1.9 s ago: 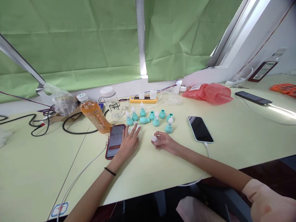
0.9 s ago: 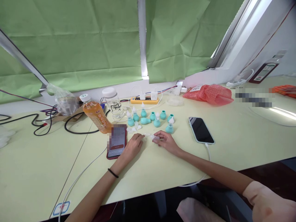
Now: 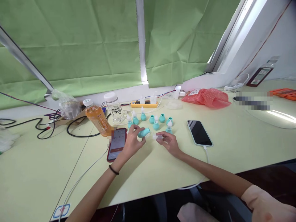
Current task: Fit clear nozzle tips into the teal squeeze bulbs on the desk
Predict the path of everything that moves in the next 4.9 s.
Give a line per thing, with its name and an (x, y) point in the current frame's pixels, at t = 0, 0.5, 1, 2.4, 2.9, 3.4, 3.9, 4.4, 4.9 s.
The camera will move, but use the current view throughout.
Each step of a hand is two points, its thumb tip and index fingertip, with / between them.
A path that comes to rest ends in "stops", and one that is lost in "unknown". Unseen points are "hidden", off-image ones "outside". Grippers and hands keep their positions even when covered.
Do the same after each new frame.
teal squeeze bulb: (144, 133) (144, 147) (142, 150) (144, 153) (140, 152) (147, 161) (140, 152) (144, 155) (143, 156)
clear plastic nozzle base: (158, 138) (155, 144) (154, 149) (154, 149) (146, 147) (154, 157) (145, 147) (150, 151) (148, 151)
translucent white nozzle tip: hidden hidden hidden hidden hidden hidden (141, 134) (155, 148) (153, 147)
left hand: (143, 136)/(146, 129) (142, 146)/(147, 143) (151, 153)/(150, 148) (152, 154)/(151, 148) (146, 149)/(147, 146) (156, 160)/(156, 156) (149, 151)/(146, 146) (152, 156)/(152, 149) (150, 157)/(150, 149)
right hand: (158, 140)/(157, 136) (155, 146)/(153, 142) (156, 153)/(150, 149) (154, 147)/(150, 141) (153, 134)/(153, 135) (145, 137)/(140, 132) (141, 139)/(139, 136) (155, 153)/(153, 151) (154, 154)/(150, 151)

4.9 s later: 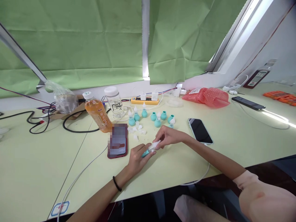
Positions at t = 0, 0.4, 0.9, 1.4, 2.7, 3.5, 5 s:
teal squeeze bulb: (146, 153) (143, 152) (145, 158) (142, 151) (148, 123) stops
clear plastic nozzle base: hidden hidden hidden hidden hidden (146, 132) (153, 144)
translucent white nozzle tip: (156, 144) (151, 141) (148, 140) (147, 142) (148, 115) stops
left hand: (153, 153)/(153, 146) (151, 150)/(151, 148) (148, 145)/(153, 147) (150, 147)/(149, 152) (143, 143)/(144, 140) (145, 142)/(147, 141) (149, 143)/(150, 141)
right hand: (158, 150)/(154, 148) (152, 145)/(150, 146) (149, 135)/(150, 144) (147, 138)/(149, 144) (147, 112)/(150, 111) (146, 135)/(144, 133) (150, 147)/(148, 143)

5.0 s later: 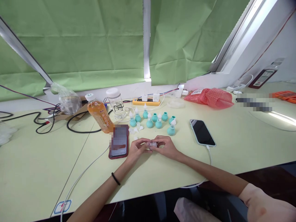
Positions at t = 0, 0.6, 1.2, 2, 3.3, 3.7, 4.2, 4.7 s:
teal squeeze bulb: (172, 120) (172, 120) (172, 120) (186, 110) (160, 148) (160, 150) (155, 148) (147, 160)
clear plastic nozzle base: (153, 145) (152, 146) (152, 143) (145, 139) (151, 148) (152, 150) (147, 141) (148, 147)
left hand: (150, 144)/(151, 142) (150, 144)/(150, 142) (150, 145)/(151, 141) (147, 142)/(148, 138) (154, 152)/(155, 148) (155, 154)/(153, 149) (149, 143)/(148, 142) (148, 149)/(151, 149)
right hand: (151, 148)/(149, 144) (151, 150)/(148, 144) (155, 147)/(154, 137) (183, 111)/(183, 108) (157, 156)/(156, 152) (161, 159)/(161, 156) (150, 156)/(149, 147) (135, 143)/(134, 137)

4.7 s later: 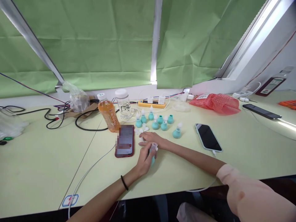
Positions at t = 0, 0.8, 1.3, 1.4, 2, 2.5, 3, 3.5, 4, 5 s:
teal squeeze bulb: (153, 160) (150, 152) (150, 153) (150, 153) (192, 126) (179, 120) stops
clear plastic nozzle base: (154, 147) (156, 146) (155, 147) (155, 148) (196, 117) (181, 115) hidden hidden hidden hidden
clear plastic nozzle base: hidden hidden hidden hidden hidden hidden hidden (141, 133) (158, 139) (159, 144)
translucent white nozzle tip: hidden (161, 144) (159, 144) (159, 145) (197, 112) (182, 112) stops
left hand: (155, 149)/(157, 149) (158, 149)/(159, 143) (156, 151)/(157, 143) (155, 151)/(157, 143) (154, 148)/(158, 142) (157, 152)/(157, 143) (156, 152)/(158, 144) (152, 150)/(156, 152) (152, 145)/(154, 144) (158, 149)/(161, 143)
right hand: (141, 143)/(139, 137) (165, 145)/(159, 145) (163, 146)/(157, 146) (163, 146)/(158, 146) (193, 108)/(193, 112) (182, 110)/(184, 111) (144, 130)/(145, 128) (141, 135)/(142, 133) (158, 142)/(157, 140) (160, 143)/(158, 148)

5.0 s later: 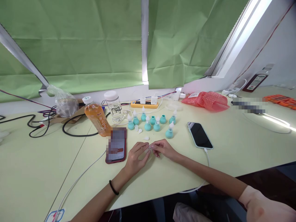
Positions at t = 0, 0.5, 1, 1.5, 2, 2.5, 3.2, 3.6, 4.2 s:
teal squeeze bulb: (163, 120) (163, 120) (163, 120) (163, 120) (167, 105) (154, 145) (155, 146) (155, 146) (158, 149)
clear plastic nozzle base: (150, 147) (149, 147) (148, 148) (143, 144) (142, 143) (144, 143) (146, 144) (146, 146) (148, 149)
left hand: (149, 153)/(153, 146) (149, 148)/(150, 146) (146, 146)/(150, 147) (143, 143)/(146, 141) (144, 144)/(146, 144) (141, 142)/(141, 141) (143, 143)/(141, 138) (146, 146)/(146, 143) (150, 152)/(152, 149)
right hand: (152, 146)/(150, 151) (151, 150)/(145, 148) (154, 147)/(150, 134) (164, 118)/(163, 113) (169, 110)/(170, 105) (151, 148)/(150, 145) (151, 148)/(150, 144) (152, 148)/(151, 144) (159, 154)/(154, 151)

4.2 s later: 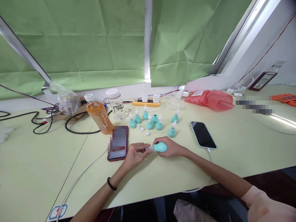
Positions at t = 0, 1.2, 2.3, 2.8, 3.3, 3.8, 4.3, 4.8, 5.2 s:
teal squeeze bulb: (160, 147) (141, 145) (142, 151) (143, 154) (141, 154) (158, 117) (165, 115) stops
clear plastic nozzle base: (150, 148) (144, 141) (148, 145) (150, 148) (147, 147) (168, 111) (166, 110) hidden hidden
translucent white nozzle tip: (148, 133) (146, 133) (152, 142) (153, 145) (149, 144) (173, 108) (167, 106) hidden hidden
left hand: (152, 151)/(154, 148) (147, 144)/(147, 136) (150, 148)/(150, 152) (151, 152)/(152, 149) (148, 150)/(149, 148) (148, 151)/(146, 136) (152, 154)/(156, 153) (148, 150)/(151, 148) (149, 151)/(152, 150)
right hand: (161, 153)/(156, 150) (148, 136)/(146, 135) (156, 143)/(154, 143) (158, 146)/(158, 146) (153, 143)/(153, 143) (171, 108)/(172, 110) (166, 106)/(168, 106) (148, 113)/(144, 111) (155, 120)/(153, 114)

